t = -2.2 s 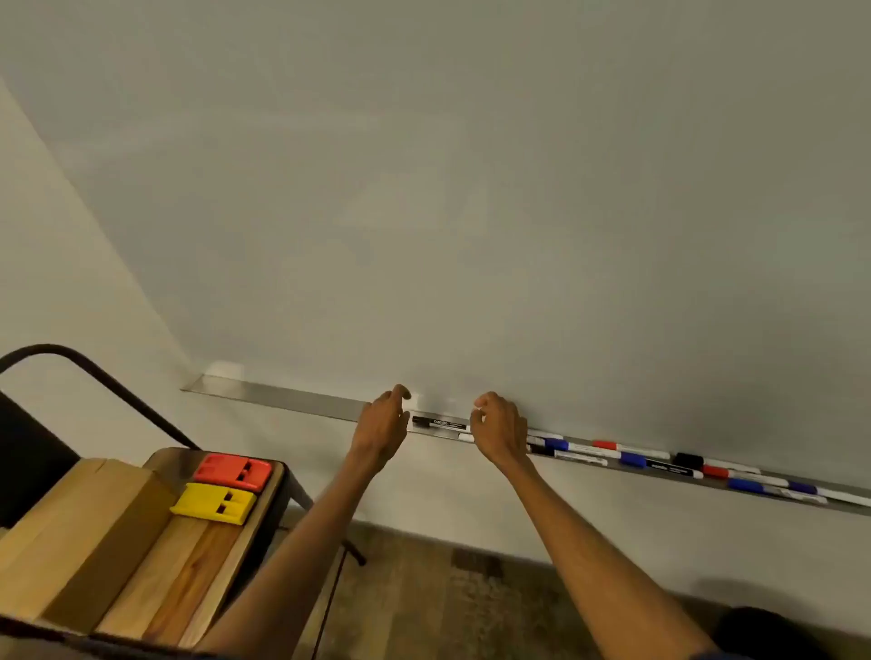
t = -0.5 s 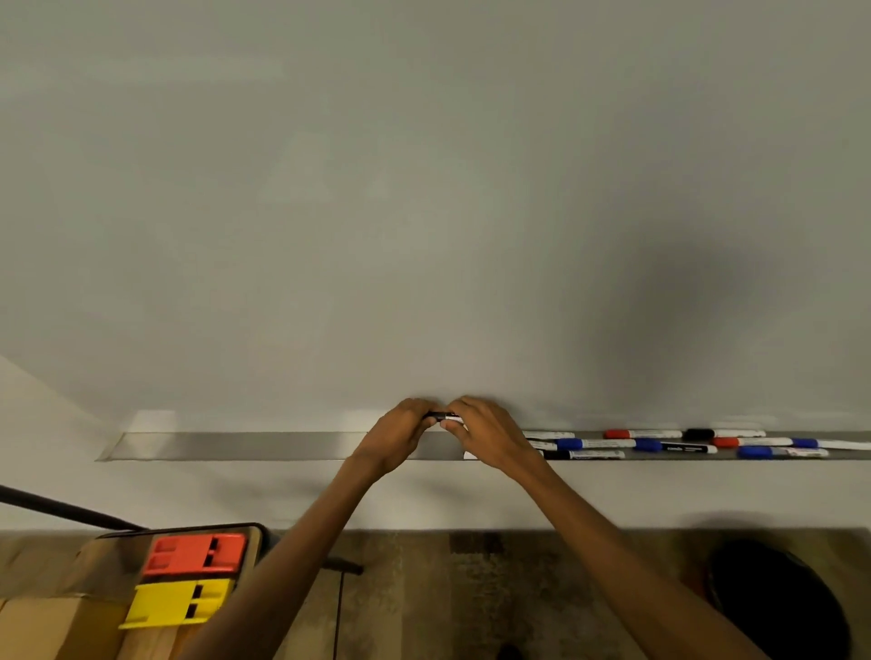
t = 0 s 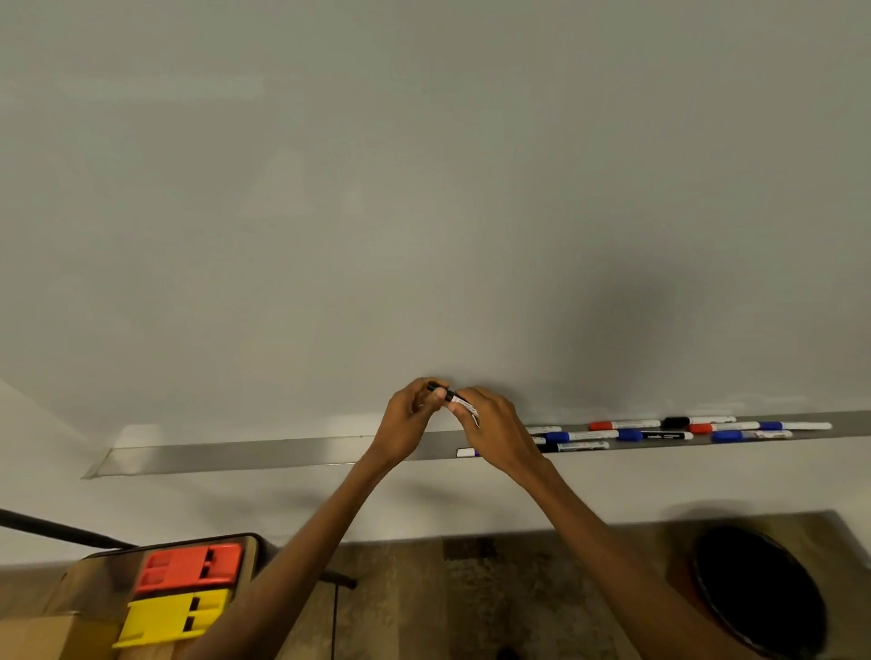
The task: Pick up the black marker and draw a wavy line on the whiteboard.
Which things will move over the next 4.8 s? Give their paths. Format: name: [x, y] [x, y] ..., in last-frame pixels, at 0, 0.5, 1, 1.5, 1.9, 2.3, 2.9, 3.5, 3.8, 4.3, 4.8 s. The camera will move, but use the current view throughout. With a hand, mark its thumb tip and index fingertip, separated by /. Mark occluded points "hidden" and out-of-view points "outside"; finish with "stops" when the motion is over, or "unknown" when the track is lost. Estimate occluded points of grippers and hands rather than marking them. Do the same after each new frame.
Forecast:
black marker: [455, 399] [472, 394] [511, 388] [605, 283] [715, 190] [757, 166] [726, 163] [699, 233] [746, 156] [718, 227] [774, 170]
left hand: [441, 389]/[449, 390] [450, 380]/[470, 387] [447, 365]/[457, 368] [478, 275]/[484, 262] [517, 174]/[499, 190] [516, 170]/[493, 198] [516, 171]/[491, 198] [518, 171]/[496, 199] [515, 175]/[497, 200] [519, 171]/[500, 199] [513, 179]/[498, 199]
right hand: [453, 403]/[453, 396] [459, 393]/[467, 385] [492, 381]/[506, 394] [613, 267]/[590, 250] [660, 171]/[713, 160] [749, 108]/[704, 105] [700, 124]/[702, 125] [672, 196]/[677, 197] [724, 112]/[731, 113] [696, 191]/[694, 194] [755, 124]/[749, 132]

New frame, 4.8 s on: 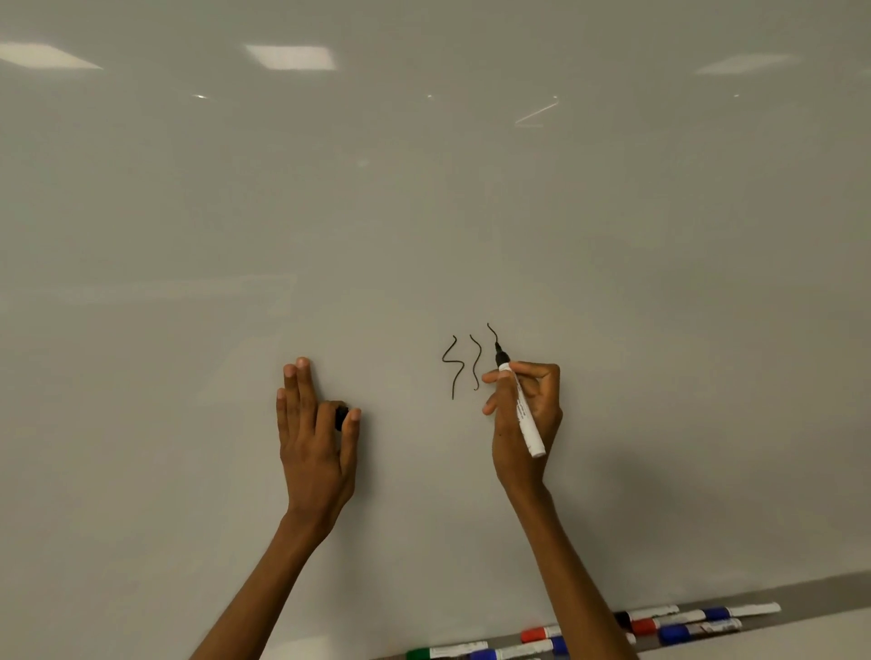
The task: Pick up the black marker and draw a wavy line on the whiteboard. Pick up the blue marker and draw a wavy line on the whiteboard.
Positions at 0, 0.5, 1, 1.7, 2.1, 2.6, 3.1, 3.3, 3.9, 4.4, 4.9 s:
black marker: [521, 404] [523, 458] [423, 606] [372, 641] outside outside outside outside stops
blue marker: outside outside outside outside outside outside outside outside outside outside [406, 632]
left hand: [349, 407]/[345, 420] [354, 412]/[353, 419] [314, 586]/[325, 584] [323, 626]/[338, 632] [296, 652]/outside outside outside outside outside outside [388, 624]/[391, 613]
right hand: [505, 369]/[509, 371] [504, 424]/[508, 423] [418, 596]/[407, 580] [365, 637]/[366, 629] [332, 653]/[332, 647] outside outside outside outside outside [405, 642]/[412, 623]

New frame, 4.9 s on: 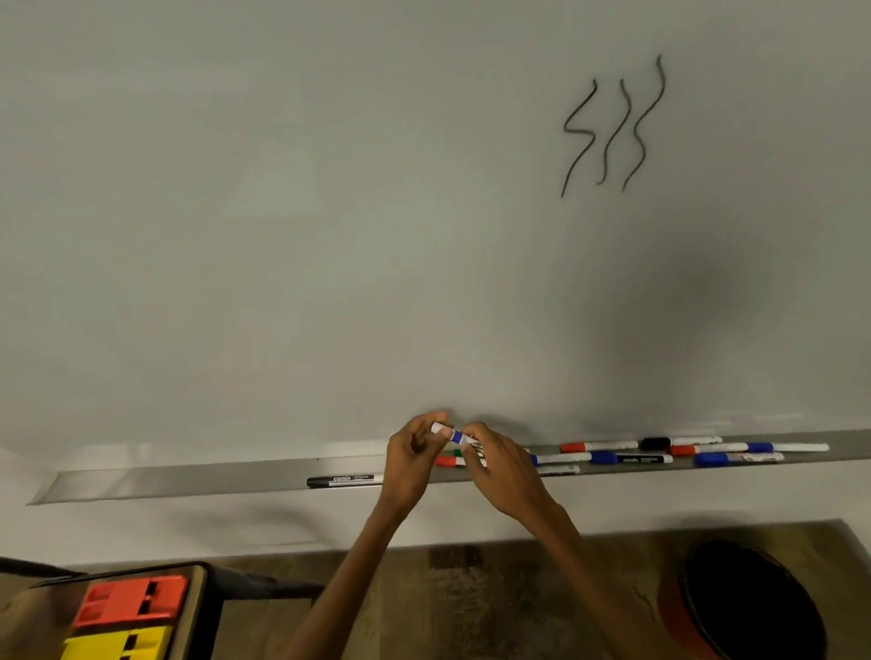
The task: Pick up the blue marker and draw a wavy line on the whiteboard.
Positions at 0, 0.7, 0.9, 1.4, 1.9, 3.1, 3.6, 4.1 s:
blue marker: [463, 438] [562, 366] [629, 371] [775, 223] [850, 155] [802, 170] [767, 254] [800, 216]
left hand: [446, 431]/[449, 422] [531, 319]/[544, 327] [526, 242]/[540, 239] [491, 93]/[461, 30] [480, 99]/[451, 35] [475, 104]/[457, 31] [473, 104]/[453, 35] [476, 106]/[459, 62]
right hand: [461, 446]/[467, 431] [546, 363]/[548, 391] [617, 354]/[596, 382] [779, 190]/[743, 178] [854, 83]/[767, 109] [779, 116]/[806, 100] [739, 215]/[748, 206] [780, 172]/[792, 166]

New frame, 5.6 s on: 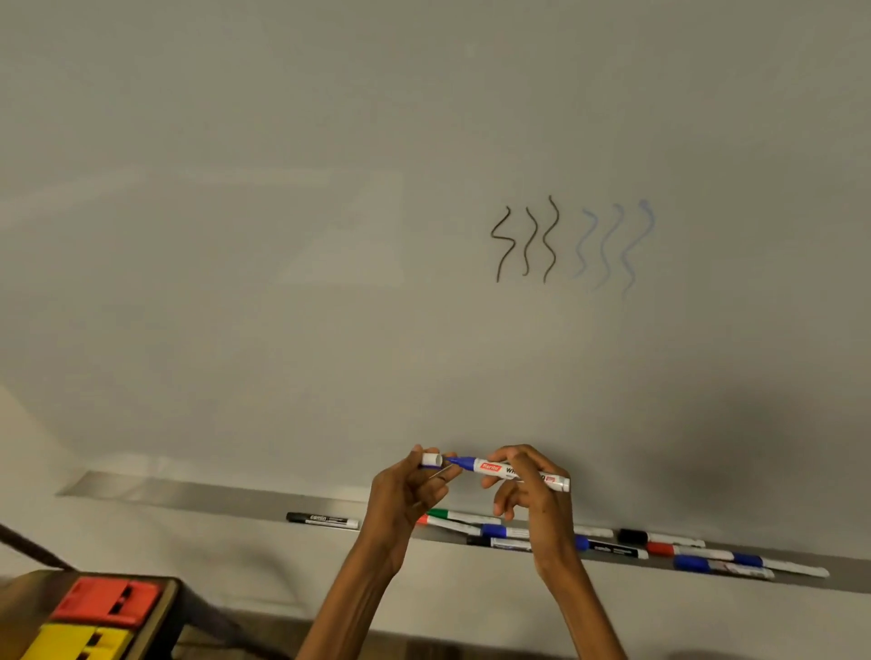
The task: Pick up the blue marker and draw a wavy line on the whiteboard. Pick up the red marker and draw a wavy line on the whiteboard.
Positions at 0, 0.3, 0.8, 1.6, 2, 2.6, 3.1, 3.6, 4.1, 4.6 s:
blue marker: [509, 472] [482, 483] [477, 491] [322, 492] [319, 503] [329, 498] stops
red marker: [449, 524] [449, 524] [449, 524] [449, 524] [449, 524] [449, 524] [438, 523] [434, 502] [479, 440] [540, 445]
left hand: [420, 449]/[443, 457] [426, 462]/[446, 472] [423, 479]/[442, 486] [306, 497]/[310, 488] [294, 506]/[308, 500] [313, 506]/[323, 496] [412, 525]/[422, 517] [417, 491]/[423, 490] [458, 406]/[488, 418] [439, 297]/[466, 313]
right hand: [511, 459]/[492, 468] [473, 460]/[470, 475] [470, 474]/[453, 484] [349, 498]/[344, 491] [344, 514]/[337, 511] [380, 510]/[379, 505] [438, 542]/[441, 523] [424, 502]/[433, 502] [475, 425]/[465, 435] [531, 425]/[526, 481]

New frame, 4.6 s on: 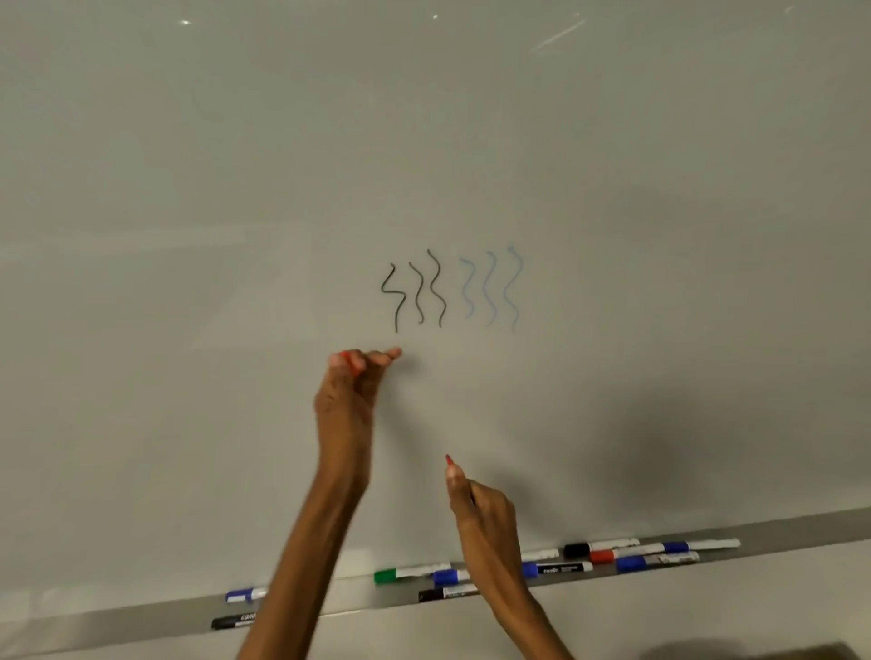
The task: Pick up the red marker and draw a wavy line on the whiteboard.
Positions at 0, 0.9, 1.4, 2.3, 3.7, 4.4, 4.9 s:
red marker: [461, 486] [580, 293] [581, 355] [605, 331] [412, 546] [364, 573] [330, 590]
left hand: [339, 356]/[367, 369] [319, 314]/[296, 293] [320, 319]/[298, 297] [318, 318]/[299, 296] [325, 527]/[344, 530] [300, 578]/[319, 582] [278, 583]/[300, 585]
right hand: [447, 468]/[453, 525] [573, 281]/[581, 268] [573, 346]/[582, 330] [600, 326]/[610, 311] [394, 548]/[394, 535] [344, 580]/[347, 568] [300, 595]/[305, 584]

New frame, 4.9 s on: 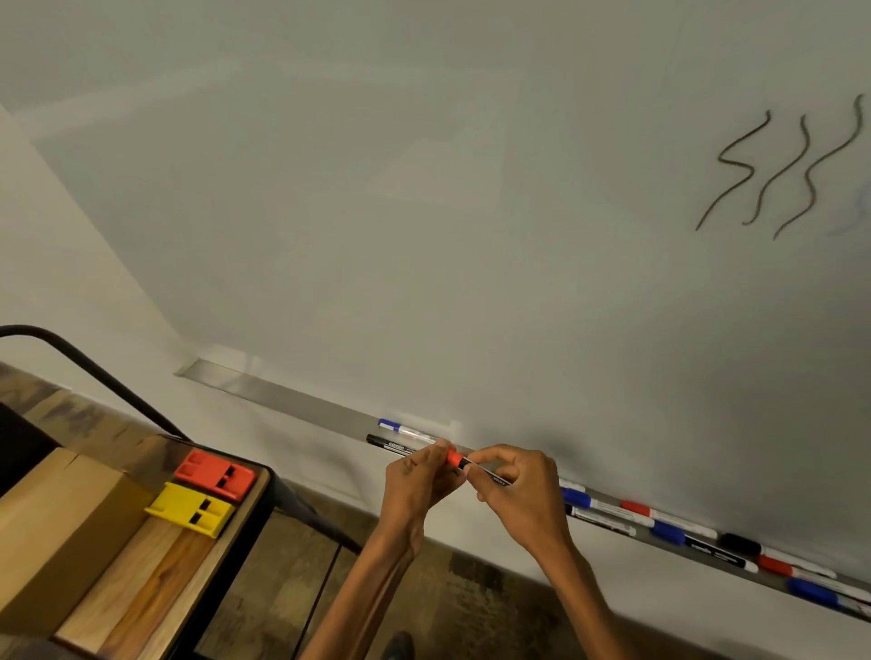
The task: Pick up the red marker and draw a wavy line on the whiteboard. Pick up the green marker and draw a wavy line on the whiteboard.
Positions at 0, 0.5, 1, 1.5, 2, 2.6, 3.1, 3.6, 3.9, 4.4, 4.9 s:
red marker: [482, 469] [421, 431] [408, 438] [403, 443] stops
green marker: [540, 472] [540, 472] [540, 472] [540, 472] [540, 472] [531, 477] [533, 449] [630, 434] [674, 436] [793, 501] outside
left hand: [443, 445]/[461, 456] [382, 414]/[388, 418] [383, 425]/[378, 427] [381, 427]/[376, 425] [450, 452]/[451, 447] [511, 479]/[524, 471] [515, 447]/[518, 437] [607, 410]/[621, 417] [652, 412]/[675, 422] [644, 296]/[667, 302] [599, 282]/[561, 245]
right hand: [464, 466]/[469, 459] [422, 435]/[428, 428] [422, 446]/[420, 436] [418, 446]/[418, 439] [481, 473]/[489, 464] [523, 517]/[526, 482] [527, 459]/[529, 445] [628, 428]/[613, 420] [677, 436]/[638, 439] [760, 467]/[759, 536] outside

